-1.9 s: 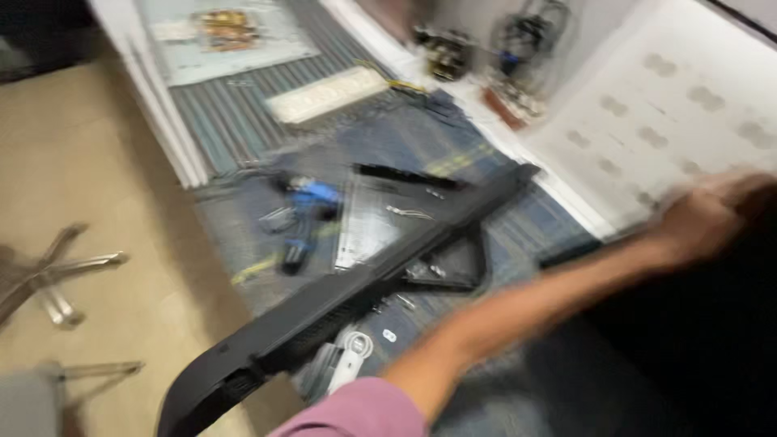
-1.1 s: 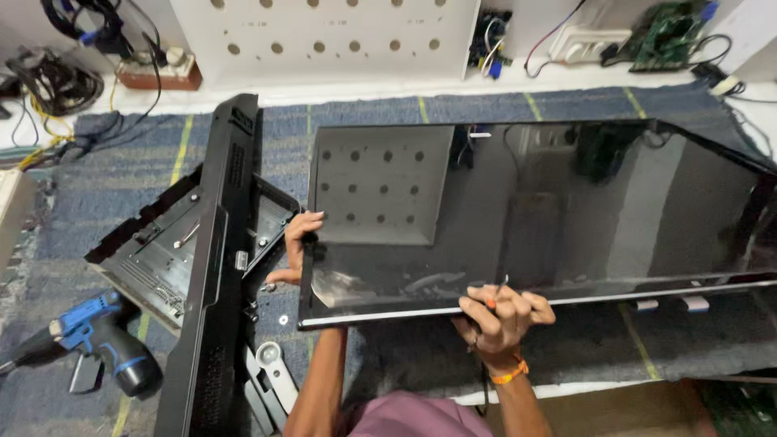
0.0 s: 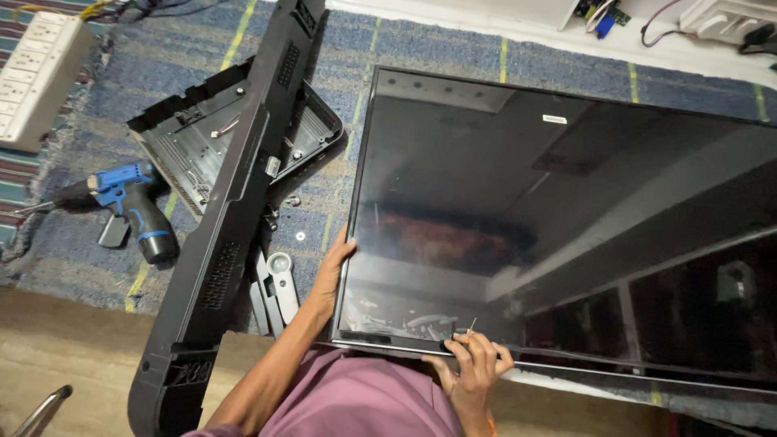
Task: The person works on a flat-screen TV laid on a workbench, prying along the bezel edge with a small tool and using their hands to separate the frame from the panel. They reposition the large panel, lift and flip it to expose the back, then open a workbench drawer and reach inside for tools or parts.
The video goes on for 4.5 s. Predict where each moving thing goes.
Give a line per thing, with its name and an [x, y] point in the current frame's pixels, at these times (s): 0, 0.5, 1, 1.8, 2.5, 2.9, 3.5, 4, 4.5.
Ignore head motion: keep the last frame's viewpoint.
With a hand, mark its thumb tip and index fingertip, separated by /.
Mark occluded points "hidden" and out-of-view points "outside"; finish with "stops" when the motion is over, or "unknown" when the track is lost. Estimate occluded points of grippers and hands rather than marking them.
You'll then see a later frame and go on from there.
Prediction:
black flat-screen TV: [595, 225] [582, 217] [582, 217] [582, 217] [566, 230] [573, 227] [559, 236] [547, 247] [536, 234]
orange-handled metal pry tool: [467, 340] [530, 312] [511, 312] [608, 349] hidden hidden hidden hidden hidden
left hand: [354, 241]/[356, 218] [472, 398]/[487, 390] [525, 372]/[534, 370] [627, 395]/[628, 394] [610, 238]/[594, 238] [608, 120]/[595, 111] [586, 113]/[555, 118] [514, 158]/[486, 167] [472, 217]/[453, 231]
right hand: [431, 357]/[451, 344] [511, 296]/[518, 296] [493, 298]/[501, 297] [603, 338]/[598, 329] [729, 359]/[712, 349] [715, 320]/[697, 323] [696, 324]/[688, 341] [731, 294]/[724, 291] [688, 204]/[673, 214]

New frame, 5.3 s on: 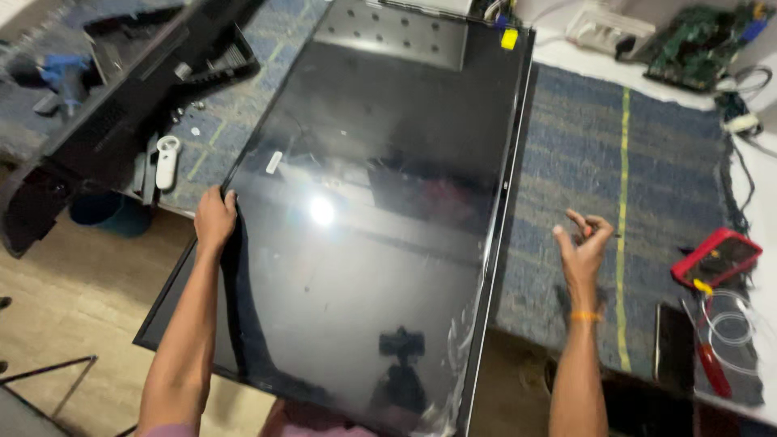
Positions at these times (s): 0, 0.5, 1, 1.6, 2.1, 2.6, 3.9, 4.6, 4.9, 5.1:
black flat-screen TV: [379, 182] [341, 187] [347, 182] [353, 176] [374, 167] [384, 168] stops
orange-handled metal pry tool: [597, 233] [553, 327] outside hidden hidden hidden [519, 271] [550, 229] stops
left hand: [233, 187]/[221, 187] [248, 236]/[243, 220] [281, 393]/[303, 380] [287, 385]/[296, 381] [307, 390]/[313, 379] [306, 392]/[314, 381] [452, 326]/[438, 314] [471, 253]/[471, 237] [480, 242]/[477, 221] [481, 242]/[476, 218]
right hand: [556, 229]/[587, 218] outside [461, 406]/[477, 414] [466, 302]/[486, 305] [488, 226]/[496, 225] [492, 232]/[500, 236] [497, 271]/[493, 278] [476, 187]/[479, 186] [473, 193]/[478, 195] [471, 197]/[482, 200]

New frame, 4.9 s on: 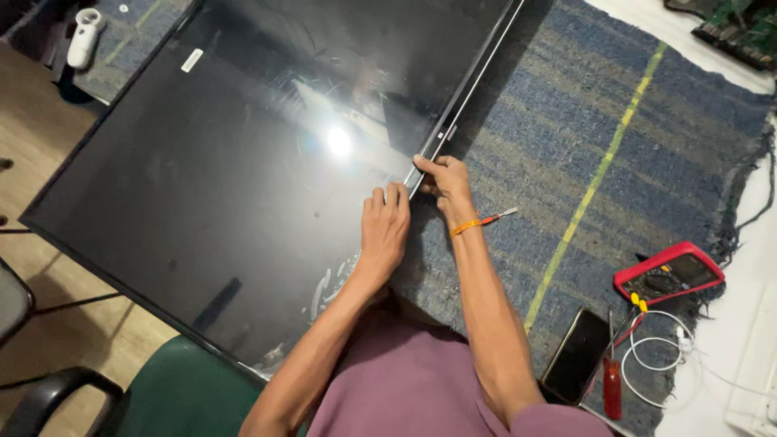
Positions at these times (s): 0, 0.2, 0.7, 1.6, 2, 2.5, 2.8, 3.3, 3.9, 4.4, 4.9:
left hand: [396, 216]/[396, 192] [398, 217]/[398, 188] [395, 219]/[395, 195] [395, 233]/[384, 214] [393, 230]/[388, 220] [387, 224]/[386, 214] [392, 227]/[390, 216] [396, 228]/[388, 221] [392, 234]/[385, 226] [406, 237]/[387, 224] [466, 106]/[463, 97]
right hand: [416, 157]/[425, 161] [414, 161]/[429, 167] [418, 161]/[424, 164] [421, 193]/[408, 187] [416, 189]/[408, 186] [418, 191]/[407, 188] [419, 192]/[400, 189] [424, 194]/[405, 182] [477, 72]/[472, 71] [471, 78]/[470, 75] [471, 80]/[470, 75]

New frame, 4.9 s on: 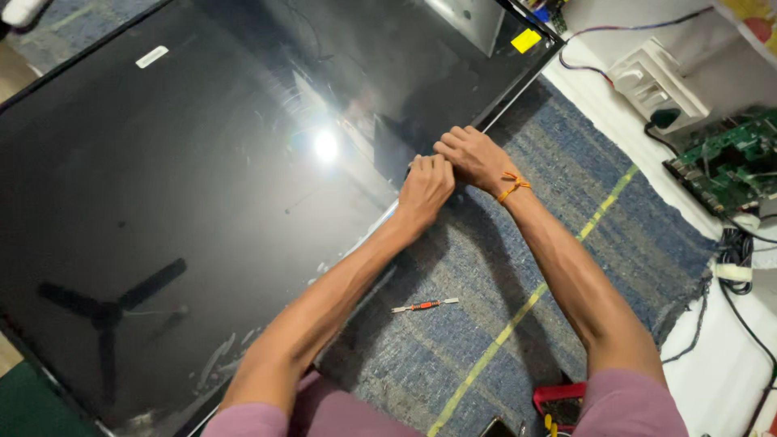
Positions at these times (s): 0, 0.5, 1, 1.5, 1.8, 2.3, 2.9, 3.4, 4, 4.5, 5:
black flat-screen TV: [261, 140] [260, 144] [266, 142] outside stops
orange-handled metal pry tool: [425, 305] [425, 305] [425, 305] [425, 305] [425, 305] [384, 354] outside outside outside outside outside
left hand: [435, 181]/[434, 172] [434, 197]/[425, 162] [259, 391]/[229, 364] [92, 434]/[72, 425] [48, 374]/[31, 356] [51, 280]/[48, 262] [1, 289]/[1, 282] [21, 284]/[34, 280] [2, 219]/[15, 211] outside outside
right hand: [446, 158]/[445, 153] [465, 145]/[455, 138] [481, 132]/[474, 117] [487, 228]/[487, 217] [421, 306]/[423, 280] [467, 351]/[480, 346] outside outside outside outside outside

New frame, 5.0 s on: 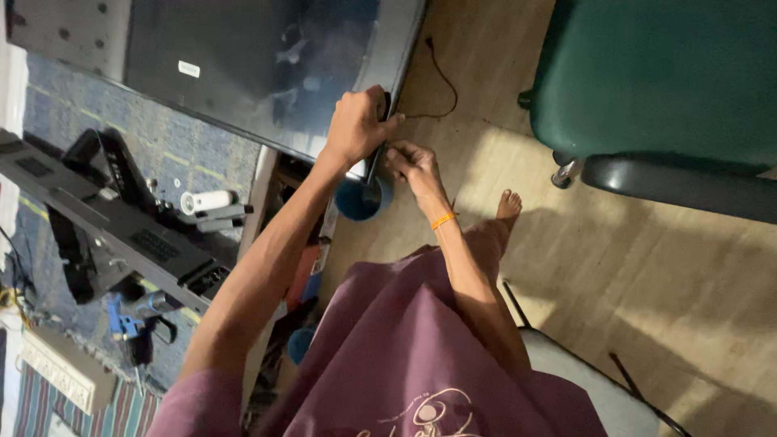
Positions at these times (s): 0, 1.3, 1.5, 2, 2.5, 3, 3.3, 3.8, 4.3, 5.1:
orange-handled metal pry tool: [396, 158] [398, 169] [395, 169] [394, 166] [394, 162] [385, 157] [389, 170] [423, 173] [475, 122] hidden
left hand: [404, 119]/[377, 111] [407, 116]/[382, 109] [407, 115]/[381, 107] [409, 117]/[382, 109] [405, 120]/[382, 112] [400, 107]/[373, 97] [399, 110]/[376, 102] [409, 120]/[390, 95] [433, 114]/[419, 88] outside
right hand: [380, 142]/[377, 143] [382, 157]/[378, 155] [378, 158]/[374, 158] [378, 161]/[375, 161] [377, 160]/[375, 160] [373, 156]/[371, 153] [380, 164]/[383, 164] [424, 154]/[417, 149] [472, 86]/[467, 81] outside

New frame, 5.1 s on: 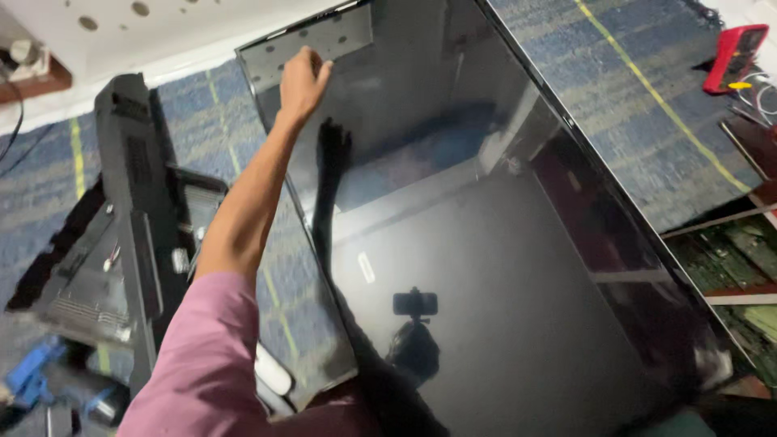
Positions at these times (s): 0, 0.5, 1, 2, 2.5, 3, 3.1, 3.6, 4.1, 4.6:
black flat-screen TV: [467, 206] [436, 220] [443, 236] [505, 179] [493, 155] [497, 148] [479, 169] [472, 229] stops
orange-handled metal pry tool: hidden hidden hidden hidden hidden hidden hidden hidden [355, 423] [345, 410]
left hand: [337, 60]/[321, 57] [356, 28]/[333, 5] [321, 46]/[291, 55] [247, 247]/[229, 277] [251, 257]/[241, 285] [278, 247]/[265, 259] [287, 247]/[271, 256] [349, 345]/[326, 330] [329, 384]/[330, 376] [350, 398]/[348, 367]

